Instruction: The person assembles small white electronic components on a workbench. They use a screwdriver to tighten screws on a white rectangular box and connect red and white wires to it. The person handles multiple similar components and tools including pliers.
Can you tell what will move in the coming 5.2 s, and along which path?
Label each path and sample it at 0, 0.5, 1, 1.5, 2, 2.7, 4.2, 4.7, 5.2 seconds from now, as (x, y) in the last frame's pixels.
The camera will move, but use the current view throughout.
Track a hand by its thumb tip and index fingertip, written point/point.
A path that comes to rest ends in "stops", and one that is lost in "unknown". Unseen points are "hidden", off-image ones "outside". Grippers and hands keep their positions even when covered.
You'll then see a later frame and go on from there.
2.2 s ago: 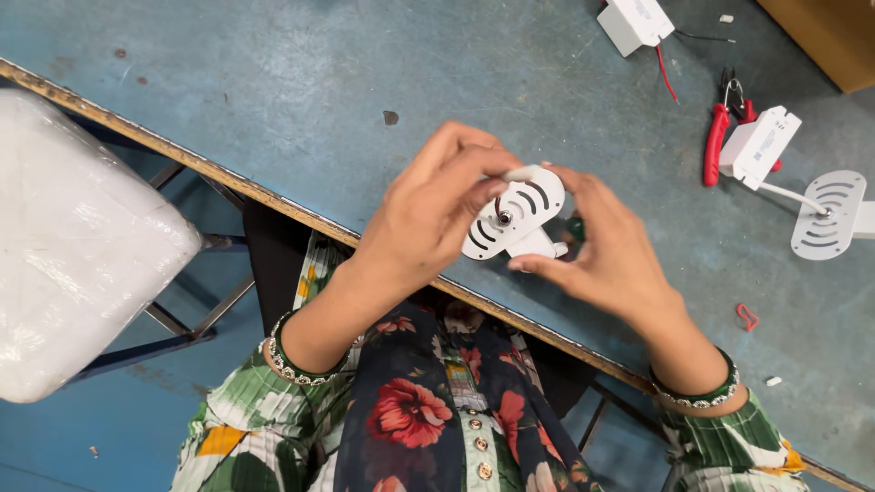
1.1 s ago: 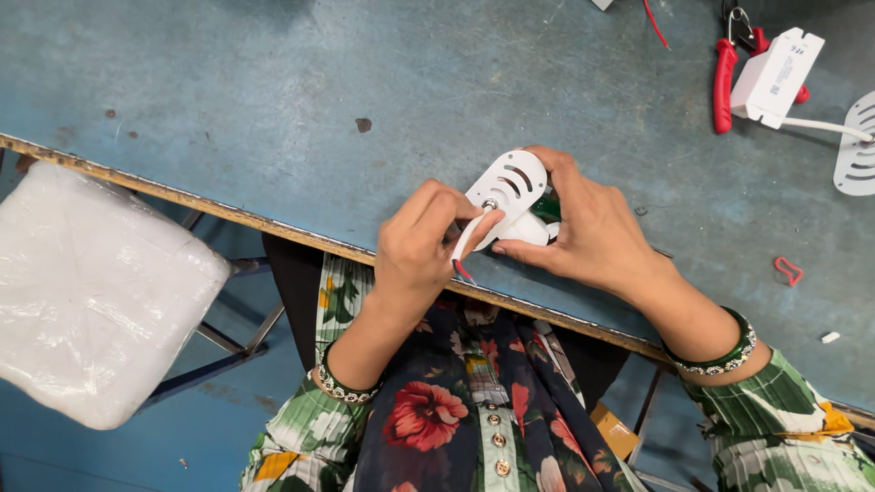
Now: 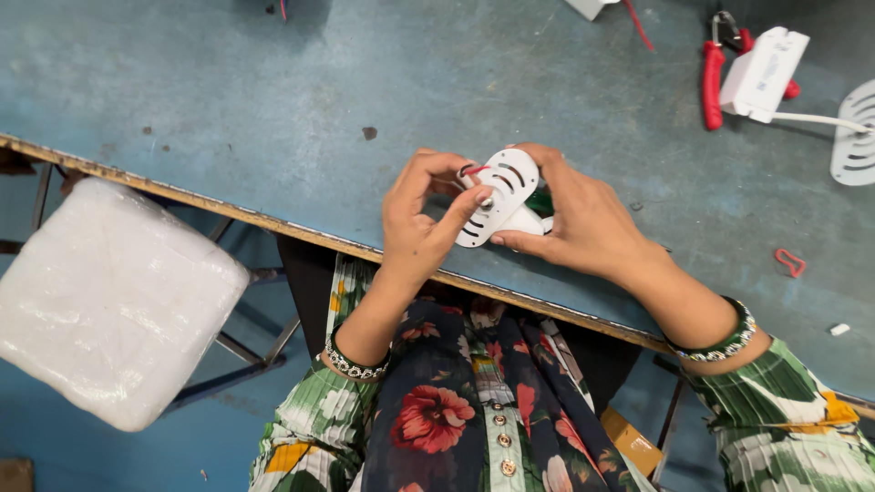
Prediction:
white slotted oval plate with mount and cable: (495, 200) (492, 217) (484, 210) (497, 205) (509, 190) (402, 81) stops
white rectangular LED driver box: (591, 7) (591, 7) (591, 7) (530, 79) (530, 128) (561, 136) (551, 177) stops
green-handled screwdriver: (541, 201) (567, 178) (627, 15) (599, 103) (708, 160) (600, 128) (621, 157) (583, 173) (569, 181)
short red wire: (638, 25) (638, 25) (638, 25) (582, 137) (602, 189) (602, 189) (498, 256) (499, 250) (510, 232)
short black wire: outside outside outside outside outside hidden (494, 262) (497, 259) (506, 225)
left hand: (484, 192)/(466, 170) (470, 196)/(461, 181) (439, 149)/(433, 149) (458, 159)/(443, 111) (522, 241)/(534, 214) (530, 214)/(520, 177) (525, 205)/(516, 194) (526, 197)/(517, 189) (528, 186)/(510, 186)
right hand: (496, 241)/(518, 149) (520, 203)/(539, 146) (569, 41)/outside (565, 40)/(550, 94) (702, 65)/(663, 95) (569, 125)/(579, 101) (797, 57)/(711, 141) (729, 107)/(685, 168) (700, 144)/(661, 184)

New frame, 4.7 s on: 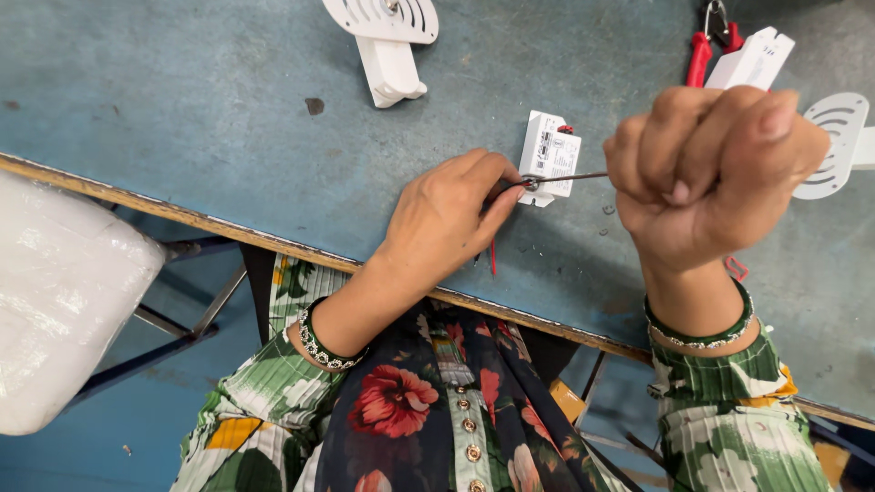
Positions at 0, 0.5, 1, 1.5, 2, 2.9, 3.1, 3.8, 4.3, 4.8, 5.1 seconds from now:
white slotted oval plate with mount and cable: (384, 19) (384, 19) (384, 19) (384, 19) (384, 19) (384, 19) (384, 19) (389, 85) (388, 91) (413, 100) (438, 98)
green-handled screwdriver: (599, 175) (585, 183) (598, 199) (599, 185) (596, 181) (702, 202) (725, 156) (570, 155) (575, 156) (665, 176) (643, 175)
short red wire: (494, 254) (505, 233) (499, 258) (498, 255) (496, 251) (423, 82) (404, 36) stops
short black wire: (477, 257) (489, 227) (501, 194) (501, 196) (498, 190) (522, 26) outside stops
left hand: (519, 192)/(510, 182) (522, 180)/(501, 178) (516, 196)/(509, 152) (513, 197)/(514, 185) (512, 195)/(513, 180) outside outside (488, 151)/(491, 140) (495, 183)/(489, 168) (498, 202)/(490, 192) (496, 203)/(493, 194)
right hand: (792, 120)/(710, 180) (752, 159)/(691, 198) (771, 147)/(699, 197) (781, 135)/(708, 188) (793, 145)/(722, 187) outside/(784, 210) (658, 139)/(661, 157) (515, 190)/(517, 153) (534, 173)/(534, 159) (792, 72)/(716, 135) outside/(745, 166)

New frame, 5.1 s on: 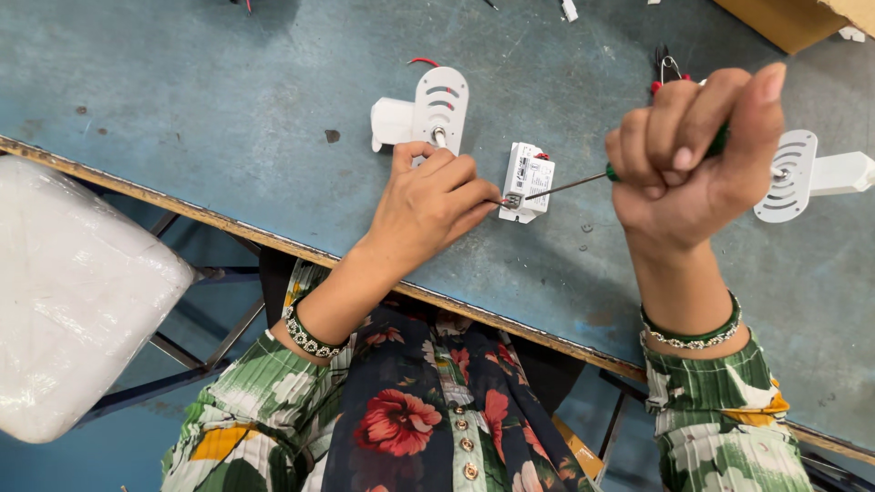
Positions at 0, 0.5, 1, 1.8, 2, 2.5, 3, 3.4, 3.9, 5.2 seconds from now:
green-handled screwdriver: (611, 172) (594, 180) (591, 183) (554, 193) (549, 193) (548, 191) (570, 182) (568, 183) (558, 185) (536, 197)
right hand: (788, 80)/(695, 160) (738, 104)/(666, 172) (722, 113)/(658, 178) (643, 142)/(639, 197) (633, 139)/(626, 197) (643, 135)/(624, 192) (688, 119)/(651, 179) (683, 120)/(647, 180) (657, 116)/(634, 185) (644, 141)/(618, 201)

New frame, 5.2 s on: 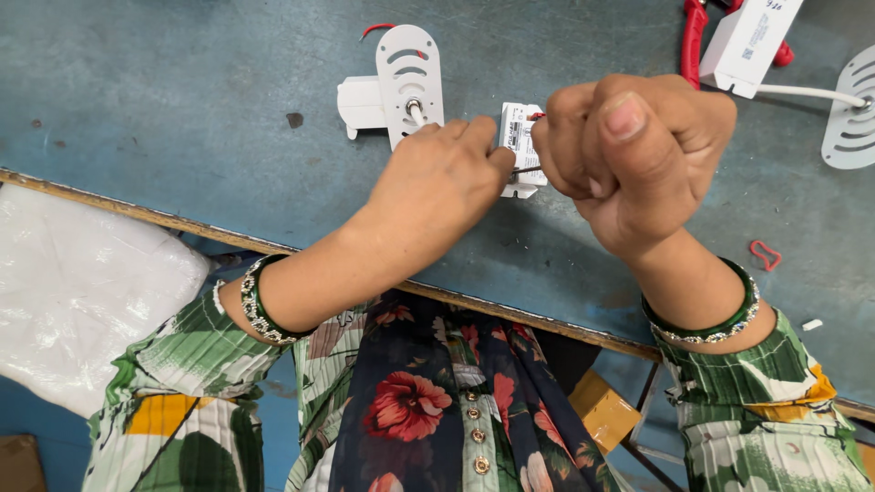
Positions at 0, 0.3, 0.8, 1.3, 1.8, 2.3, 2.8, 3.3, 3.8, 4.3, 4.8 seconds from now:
white slotted oval plate with mount and cable: (410, 90) (413, 92) (408, 97) (406, 78) (422, 110) (503, 78) (789, 43) (737, 86) (772, 41) (774, 27) (774, 27)
white rectangular LED driver box: (521, 148) (521, 148) (521, 148) (521, 148) (625, 160) (712, 171) (785, 180) (756, 195) (778, 138) (796, 140) (796, 140)
green-handled screwdriver: (530, 169) (549, 162) (580, 149) (612, 137) outside stops
white slotted oval plate with mount and cable: (853, 109) (853, 109) (853, 109) (853, 109) (853, 109) (853, 109) (853, 109) (842, 224) (794, 154) (852, 74) (852, 74)
white rectangular LED driver box: (751, 44) (751, 44) (751, 44) (751, 44) (751, 44) (751, 44) (740, 64) (730, 83) (721, 100) (715, 122) (715, 122)
left hand: (489, 178)/(487, 172) (504, 182)/(510, 163) (491, 177)/(515, 150) (479, 172)/(469, 149) (488, 210)/(484, 198) (505, 238)/(490, 232) (508, 230)/(494, 221) (505, 227)/(492, 218) (508, 235)/(495, 224) (422, 170)/(480, 116) (514, 236)/(525, 156)
right hand: (633, 110)/(615, 183) (632, 104)/(620, 183) (615, 120)/(612, 188) (700, 62)/(660, 105) (483, 187)/(484, 120) (569, 85)/(570, 69) (770, 127)/(812, 96) (776, 150)/(776, 140) (826, 68)/(818, 69) (446, 292)/(439, 198) (611, 269)/(642, 196)

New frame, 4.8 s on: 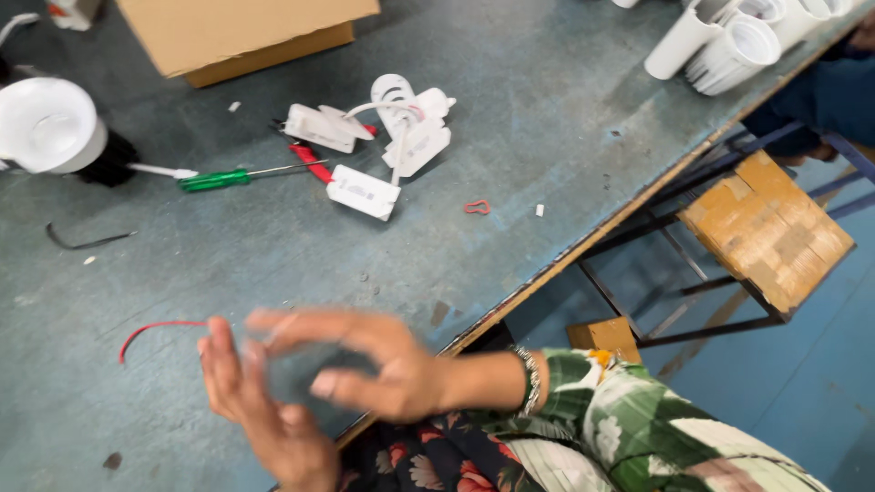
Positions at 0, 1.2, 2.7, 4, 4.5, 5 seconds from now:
white spotlight housing with LED: hidden (601, 63) (261, 303) (254, 316) (270, 312) (259, 318)
left hand: (280, 407)/(241, 353) (328, 381)/(317, 360) (292, 400)/(254, 369) (185, 276)/(194, 257) (255, 289)/(245, 276) (206, 285)/(212, 263)
right hand: (333, 374)/(303, 321) (599, 103)/(614, 83) (333, 335)/(299, 302) (347, 259)/(339, 249) (292, 270)/(277, 244) (249, 286)/(232, 276)

